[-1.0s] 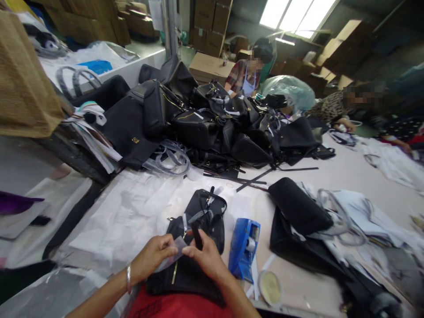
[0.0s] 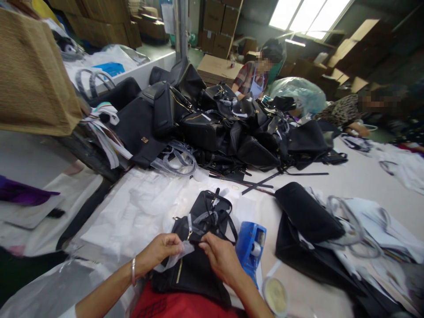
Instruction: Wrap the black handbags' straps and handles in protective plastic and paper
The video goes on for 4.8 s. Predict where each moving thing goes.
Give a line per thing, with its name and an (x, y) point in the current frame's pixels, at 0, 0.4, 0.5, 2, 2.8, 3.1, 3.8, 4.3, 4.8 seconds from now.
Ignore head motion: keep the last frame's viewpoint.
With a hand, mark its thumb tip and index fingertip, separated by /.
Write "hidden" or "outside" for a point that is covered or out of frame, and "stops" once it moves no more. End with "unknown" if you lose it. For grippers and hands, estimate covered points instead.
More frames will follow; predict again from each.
clear plastic strap sleeve: (176, 254) (176, 253) (176, 252) (178, 257) (182, 256) (177, 253) (181, 243) (199, 216) (165, 235)
left hand: (185, 248)/(181, 253) (182, 246)/(179, 250) (182, 247)/(179, 250) (184, 250)/(181, 254) (188, 253)/(184, 257) (184, 246)/(179, 251) (184, 238)/(180, 242) (196, 216)/(195, 216) (133, 240)/(137, 243)
right hand: (205, 245)/(203, 249) (206, 248)/(203, 251) (205, 248)/(203, 251) (198, 257)/(196, 259) (188, 262)/(186, 243) (200, 248)/(200, 248) (191, 243)/(190, 243) (196, 220)/(194, 209) (195, 230)/(190, 223)

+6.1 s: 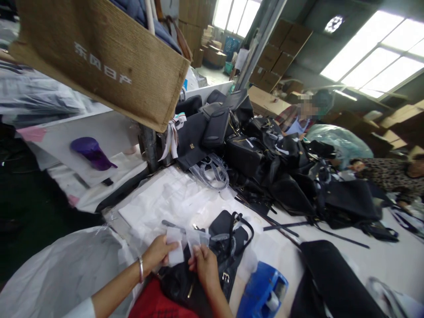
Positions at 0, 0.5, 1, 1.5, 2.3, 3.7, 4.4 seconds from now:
black handbag with gold zipper: (209, 263) (209, 263) (209, 263) (204, 264) (212, 266) (214, 266) (221, 263)
clear plastic strap sleeve: (185, 244) (198, 261) (209, 299) (181, 244) (209, 279) (212, 293) (227, 295)
left hand: (180, 242)/(176, 247) (185, 243)/(185, 231) (219, 306)/(209, 311) (189, 235)/(179, 232) (215, 274)/(209, 283) (216, 284)/(209, 298) (228, 289)/(224, 300)
right hand: (196, 245)/(194, 256) (214, 279)/(213, 288) (212, 305)/(207, 311) (228, 289)/(220, 281) (233, 286)/(232, 285) (226, 297)/(224, 292) (232, 302)/(228, 300)

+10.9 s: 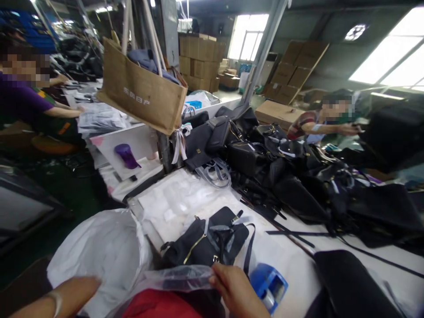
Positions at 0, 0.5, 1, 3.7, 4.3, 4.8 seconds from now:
clear plastic strap sleeve: (178, 279) (183, 257) (170, 263) hidden hidden (158, 285)
right hand: (213, 277)/(215, 285) (195, 262)/(195, 263) (191, 264)/(189, 263) unknown

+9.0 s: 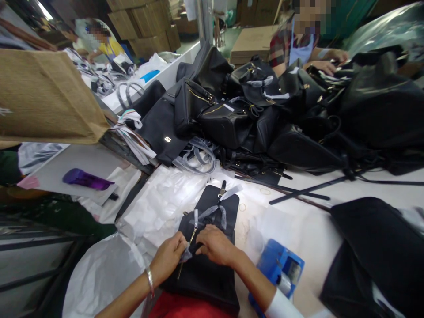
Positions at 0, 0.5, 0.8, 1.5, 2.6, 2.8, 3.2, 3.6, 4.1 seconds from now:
black handbag with gold zipper: (207, 252) (209, 244) (208, 244) (208, 241) (208, 239) (210, 236) (209, 238) (204, 236) (211, 230)
clear plastic strap sleeve: (185, 252) (187, 239) (189, 233) (199, 223) (208, 219) (207, 219) (209, 219) (181, 232) (192, 234)
left hand: (186, 241)/(184, 249) (188, 230)/(186, 237) (189, 225)/(186, 233) (197, 218)/(197, 223) (206, 214)/(206, 218) (205, 213)/(206, 218) (208, 215)/(208, 218) (212, 205)/(210, 210) unknown
right hand: (199, 253)/(198, 248) (195, 244)/(197, 234) (198, 243)/(197, 227) (204, 222)/(204, 222) (214, 221)/(213, 220) (215, 220)/(213, 212) (211, 224)/(209, 221) (196, 225)/(193, 221) (221, 215)/(213, 213)

